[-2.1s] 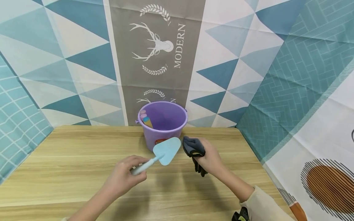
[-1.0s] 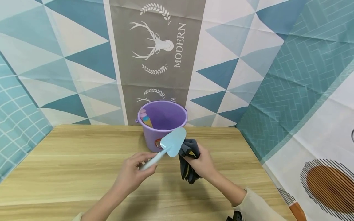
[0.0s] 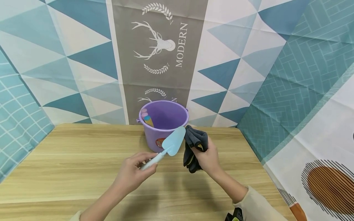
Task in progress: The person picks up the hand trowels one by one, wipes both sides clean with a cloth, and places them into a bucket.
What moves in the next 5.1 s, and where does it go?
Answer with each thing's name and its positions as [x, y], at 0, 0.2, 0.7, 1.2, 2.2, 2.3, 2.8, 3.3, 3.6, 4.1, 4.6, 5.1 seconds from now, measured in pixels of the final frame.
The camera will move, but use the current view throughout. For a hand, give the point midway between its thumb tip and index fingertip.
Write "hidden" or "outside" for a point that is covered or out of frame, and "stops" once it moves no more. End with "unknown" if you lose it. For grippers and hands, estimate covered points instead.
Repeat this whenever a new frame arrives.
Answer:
light blue hand trowel: [165, 151] [167, 151] [169, 148] [171, 147] [175, 150] [176, 149] [171, 148] [172, 156] [172, 156] [174, 157] [175, 156] [175, 154]
dark gray cloth: [194, 147] [193, 148] [188, 157] [192, 153] [190, 155] [189, 156] [194, 152] [197, 147] [195, 149] [191, 154] [187, 159] [182, 162]
left hand: [153, 162] [155, 162] [158, 159] [159, 158] [163, 160] [163, 160] [159, 159] [159, 167] [158, 167] [159, 168] [160, 168] [160, 165]
right hand: [188, 139] [187, 141] [179, 150] [184, 145] [183, 148] [182, 149] [188, 144] [193, 139] [190, 141] [186, 147] [182, 152] [176, 157]

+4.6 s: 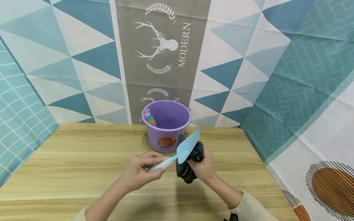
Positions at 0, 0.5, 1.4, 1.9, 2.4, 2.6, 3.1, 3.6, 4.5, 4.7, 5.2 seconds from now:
light blue hand trowel: [177, 156] [177, 153] [173, 152] [172, 152] [173, 152] [173, 150] [170, 146] [168, 142] [161, 135] [159, 134] [158, 129]
dark gray cloth: [189, 159] [185, 162] [197, 153] [202, 145] [199, 148] [196, 151] [192, 156] [191, 158] [193, 166] [193, 168] [193, 170]
left hand: [162, 167] [163, 165] [160, 163] [159, 163] [161, 163] [161, 161] [159, 157] [157, 151] [150, 146] [148, 143] [147, 137]
right hand: [184, 152] [178, 157] [191, 144] [199, 137] [195, 141] [191, 144] [186, 149] [185, 153] [181, 166] [179, 169] [180, 171]

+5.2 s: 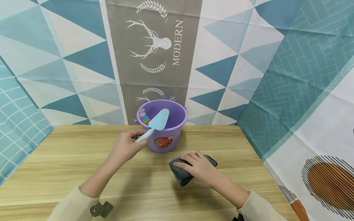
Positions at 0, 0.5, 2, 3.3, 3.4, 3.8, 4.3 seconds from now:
light blue hand trowel: [153, 129] [151, 127] [149, 123] stops
left hand: [142, 137] [141, 135] [138, 119] [144, 117] stops

